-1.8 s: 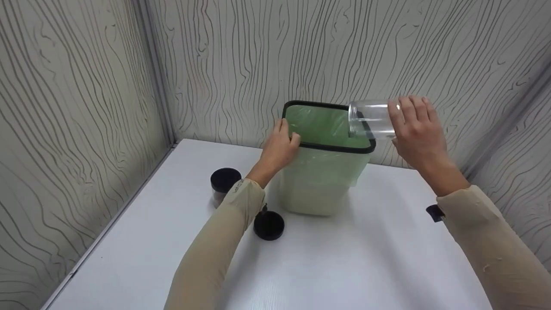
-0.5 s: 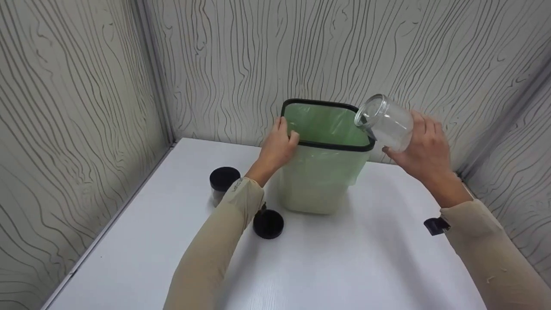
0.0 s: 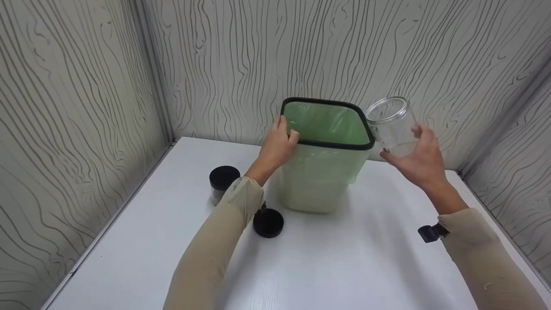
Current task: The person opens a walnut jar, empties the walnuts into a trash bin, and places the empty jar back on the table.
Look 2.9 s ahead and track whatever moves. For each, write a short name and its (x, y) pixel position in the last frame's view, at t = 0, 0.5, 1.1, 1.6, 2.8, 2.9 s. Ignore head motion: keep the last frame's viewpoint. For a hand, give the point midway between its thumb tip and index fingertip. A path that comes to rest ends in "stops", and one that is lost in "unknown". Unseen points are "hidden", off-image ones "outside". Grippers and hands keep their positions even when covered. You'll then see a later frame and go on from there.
empty clear plastic jar: (395, 127) (401, 142) (406, 162) (399, 179) (389, 201) (388, 202)
right hand: (405, 146) (409, 156) (410, 175) (405, 191) (396, 213) (396, 213)

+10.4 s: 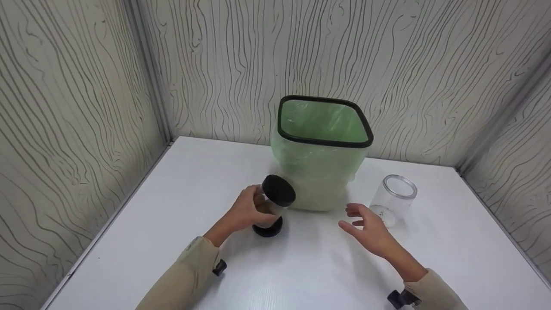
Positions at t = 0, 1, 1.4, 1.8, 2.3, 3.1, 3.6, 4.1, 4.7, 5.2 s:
clear jar of walnuts: (270, 201) (304, 218) (307, 220) (309, 221) (312, 221) (314, 228) (314, 231) (314, 233) (314, 225) (315, 228)
round black jar lid: (279, 189) (318, 210) (322, 213) (325, 213) (328, 212) (330, 219) (332, 223) (331, 226) (331, 216) (332, 220)
left hand: (279, 209) (313, 228) (317, 231) (318, 232) (322, 234) (323, 242) (324, 245) (324, 245) (324, 239) (323, 240)
right hand: (348, 221) (332, 218) (328, 220) (328, 217) (329, 216) (329, 225) (330, 228) (332, 231) (334, 221) (332, 223)

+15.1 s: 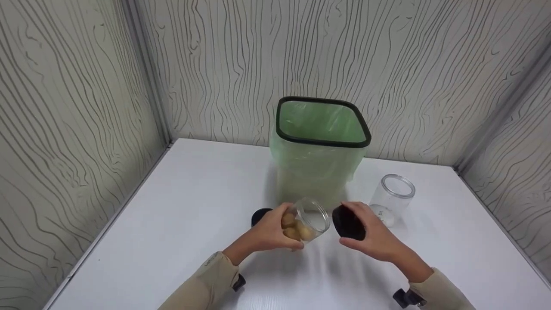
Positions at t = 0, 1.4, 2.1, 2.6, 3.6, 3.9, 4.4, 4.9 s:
clear jar of walnuts: (303, 223) (289, 215) (286, 213) (288, 213) (289, 213) (290, 213) (289, 212) (287, 208)
round black jar lid: (349, 223) (359, 225) (357, 234) (354, 240) (351, 236) (350, 236) (350, 236) (355, 239)
left hand: (308, 233) (295, 226) (292, 225) (294, 225) (295, 224) (295, 224) (295, 224) (293, 220)
right hand: (346, 227) (360, 230) (358, 240) (356, 247) (353, 243) (353, 244) (353, 243) (357, 222)

